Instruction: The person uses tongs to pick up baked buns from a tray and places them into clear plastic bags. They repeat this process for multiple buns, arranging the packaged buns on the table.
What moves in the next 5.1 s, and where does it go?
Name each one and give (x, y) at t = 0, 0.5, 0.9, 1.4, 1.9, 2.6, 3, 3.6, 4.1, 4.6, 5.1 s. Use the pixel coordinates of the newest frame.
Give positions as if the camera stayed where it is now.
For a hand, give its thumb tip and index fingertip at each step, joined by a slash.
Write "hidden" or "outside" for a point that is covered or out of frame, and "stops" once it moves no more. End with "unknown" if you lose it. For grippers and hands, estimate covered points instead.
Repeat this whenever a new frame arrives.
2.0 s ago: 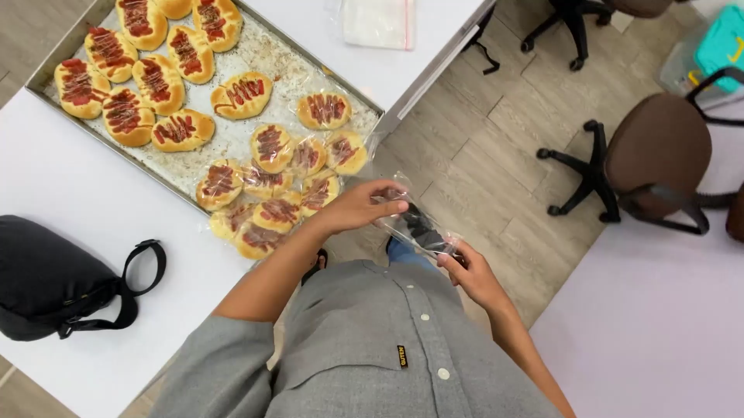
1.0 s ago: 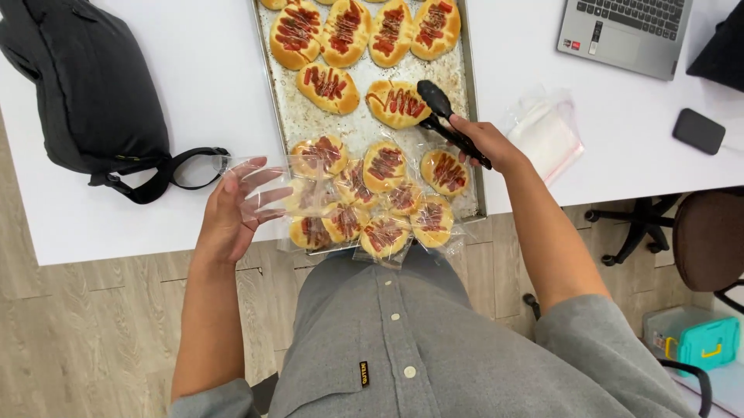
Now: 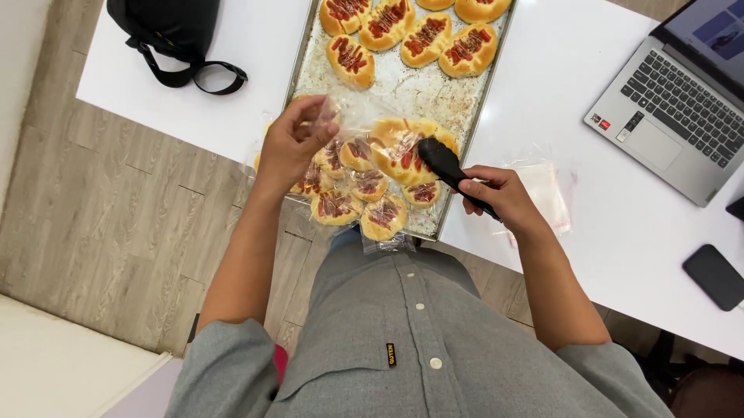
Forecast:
black tongs: (456, 176) (401, 172) (321, 170) (304, 163) (353, 150) (604, 154) (634, 134) (619, 134) (630, 138) (532, 153) (477, 162)
oval bun with red topping: (413, 151) (364, 135) (275, 140) (264, 133) (337, 136) (430, 151) stops
clear plastic bag: (360, 125) (342, 121) (279, 140) (275, 142) (349, 144) (431, 155) stops
left hand: (336, 124)/(323, 98) (301, 115)/(300, 90) (230, 112)/(240, 85) (237, 119)/(257, 95) (318, 138)/(322, 128) (413, 143)/(386, 104) (449, 177)/(445, 156) (469, 181)/(470, 172) (429, 196)/(435, 202) (355, 260)/(348, 263) (358, 258)/(355, 261)
right hand: (461, 184)/(452, 177) (403, 185)/(401, 172) (325, 185)/(327, 174) (309, 180)/(312, 170) (362, 157)/(374, 186) (586, 184)/(601, 182) (638, 163)/(663, 139) (623, 169)/(647, 142) (633, 170)/(644, 159) (543, 186)/(552, 150) (490, 193)/(496, 156)

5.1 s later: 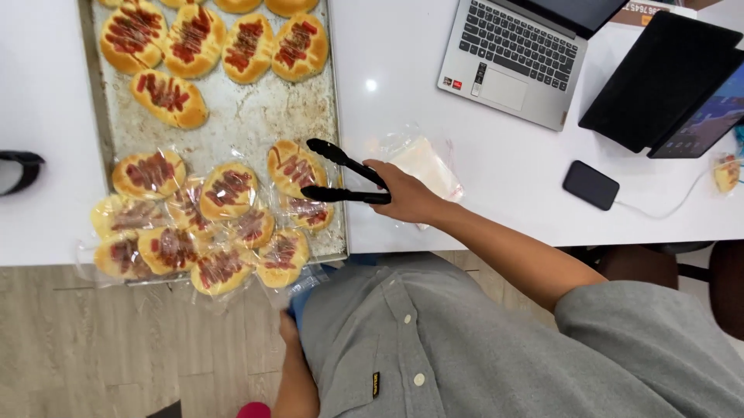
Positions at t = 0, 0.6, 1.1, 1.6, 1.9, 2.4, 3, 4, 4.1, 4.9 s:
black tongs: (349, 176) (211, 263) (172, 281) (150, 292) (163, 291) (182, 267) (206, 272) (298, 260) (289, 254) (216, 250)
clear plastic bag: hidden hidden hidden hidden hidden hidden hidden hidden (422, 183) (288, 261)
clear plastic bag: hidden hidden hidden hidden hidden hidden hidden hidden (421, 185) (313, 253)
left hand: (293, 301)/(293, 303) (241, 350)/(255, 293) (216, 325)/(212, 269) (193, 337)/(187, 279) (200, 335)/(201, 281) (221, 311)/(223, 259) (259, 299)/(241, 251) (355, 282)/(324, 242) (348, 280)/(317, 238) (237, 310)/(261, 247)
right hand: (375, 203)/(365, 162) (230, 307)/(249, 260) (378, 283)/(365, 280) (368, 311)/(369, 310) (382, 314)/(379, 319) (409, 321)/(402, 317) (473, 162)/(484, 141) (430, 192)/(429, 163) (418, 206)/(413, 181) (330, 231)/(311, 236)

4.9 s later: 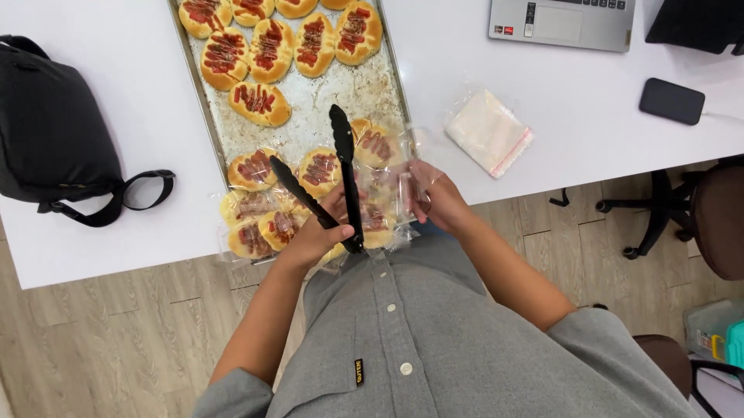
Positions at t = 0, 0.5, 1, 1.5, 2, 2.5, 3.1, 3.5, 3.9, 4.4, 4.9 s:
black tongs: (328, 186) (282, 176) (343, 165) (453, 129) (442, 138) (373, 178) (410, 159) (421, 166) (425, 166) (427, 161) (438, 156)
clear plastic bag: (384, 195) (328, 186) (353, 187) (436, 170) (429, 177) hidden hidden hidden hidden hidden hidden
clear plastic bag: (401, 189) (405, 160) (487, 125) (456, 151) stops
left hand: (355, 230)/(359, 186) (320, 216)/(313, 178) (382, 214)/(363, 172) (490, 168)/(448, 145) (485, 174)/(443, 155) (417, 206)/(388, 182) (455, 181)/(424, 155) (467, 186)/(438, 164) (470, 187)/(441, 162) (474, 182)/(437, 160) (486, 178)/(451, 155)
right hand: (415, 166)/(396, 176) (400, 169)/(397, 163) (488, 120)/(514, 100) (494, 102)/(514, 55) (505, 115)/(487, 101) (536, 72)/(546, 51) (492, 104)/(489, 81) (565, 38)/(574, 13) (560, 40)/(567, 13) stops

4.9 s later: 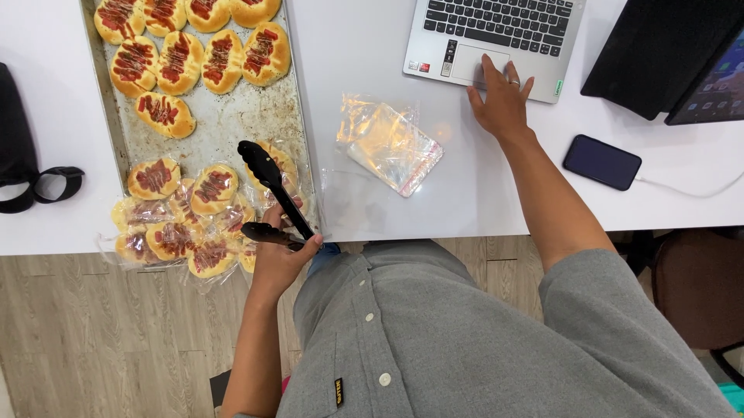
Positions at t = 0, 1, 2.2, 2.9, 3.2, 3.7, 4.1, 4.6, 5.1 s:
black tongs: (274, 204) (280, 207) (322, 208) (214, 239) (200, 230) (226, 207) (297, 228) (295, 228) (174, 232)
clear plastic bag: hidden hidden (289, 224) (154, 249) (157, 255) (192, 243) (247, 243) (258, 245) (143, 243)
left hand: (320, 234)/(300, 202) (323, 236)/(304, 205) (328, 249)/(300, 197) (149, 261)/(107, 193) (122, 264)/(164, 236) (182, 267)/(194, 244) (231, 256)/(240, 228) (241, 255)/(254, 247) (127, 252)/(140, 240)
right hand: (473, 88)/(485, 58) (467, 84)/(481, 55) (288, 244)/(294, 189) (182, 246)/(198, 232) (182, 243)/(191, 227) (217, 230)/(217, 217) (273, 245)/(283, 228) (288, 243)/(288, 229) (154, 253)/(166, 230)

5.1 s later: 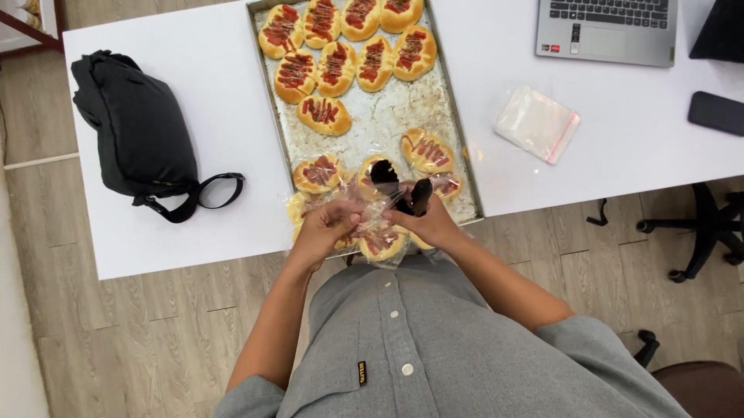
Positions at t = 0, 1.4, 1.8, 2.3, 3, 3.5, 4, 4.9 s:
black tongs: (401, 192) (397, 201) (467, 172) (463, 192) (352, 198) (317, 202) (309, 194) (332, 180)
clear plastic bag: (370, 207) (375, 183) (454, 169) (450, 182) (337, 190) (311, 198) (287, 187) (227, 177)
left hand: (360, 215)/(360, 207) (372, 184)/(363, 173) (474, 188)/(463, 179) (444, 176)/(429, 156) (321, 199)/(312, 159) (297, 207)/(300, 177) (263, 189)/(264, 166) (213, 178)/(228, 172)
right hand: (386, 213)/(388, 193) (404, 211)/(402, 203) (479, 180)/(473, 179) (477, 200)/(465, 168) (356, 207)/(363, 157) (320, 213)/(331, 168) (318, 203)/(329, 167) (327, 185)/(343, 174)

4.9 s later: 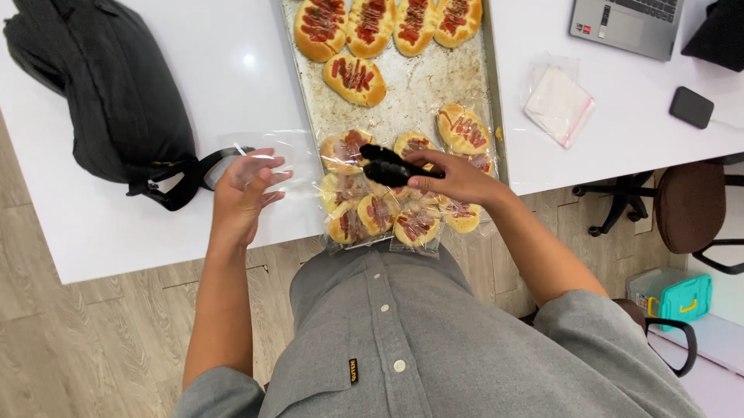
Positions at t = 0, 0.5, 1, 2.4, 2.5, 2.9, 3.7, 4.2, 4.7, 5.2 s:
black tongs: (401, 170) (418, 98) (380, 111) (485, 106) (473, 95) (506, 167) (405, 259) (400, 250) (469, 187) (471, 175)
oval bun with red topping: (355, 80) (355, 80) (329, 97) (431, 93) (416, 82) (401, 75) stops
clear plastic bag: (277, 163) (258, 179) (259, 187) (442, 121) (450, 142) (470, 201) (389, 255) (390, 250) (452, 189) (467, 182)
left hand: (268, 166)/(270, 153) (232, 190)/(251, 173) (220, 201)/(244, 185) (413, 119)/(405, 91) (427, 161)/(418, 126) (457, 218)/(445, 183) (393, 281)/(372, 225) (382, 264)/(368, 219) (442, 184)/(410, 161) (477, 195)/(441, 151)
right hand: (405, 178)/(405, 161) (415, 88)/(413, 108) (374, 108)/(378, 116) (493, 116)/(491, 103) (484, 108)/(480, 95) (519, 177)/(509, 164) (419, 274)/(412, 241) (412, 264)/(408, 241) (473, 207)/(490, 183) (488, 181)/(476, 168)

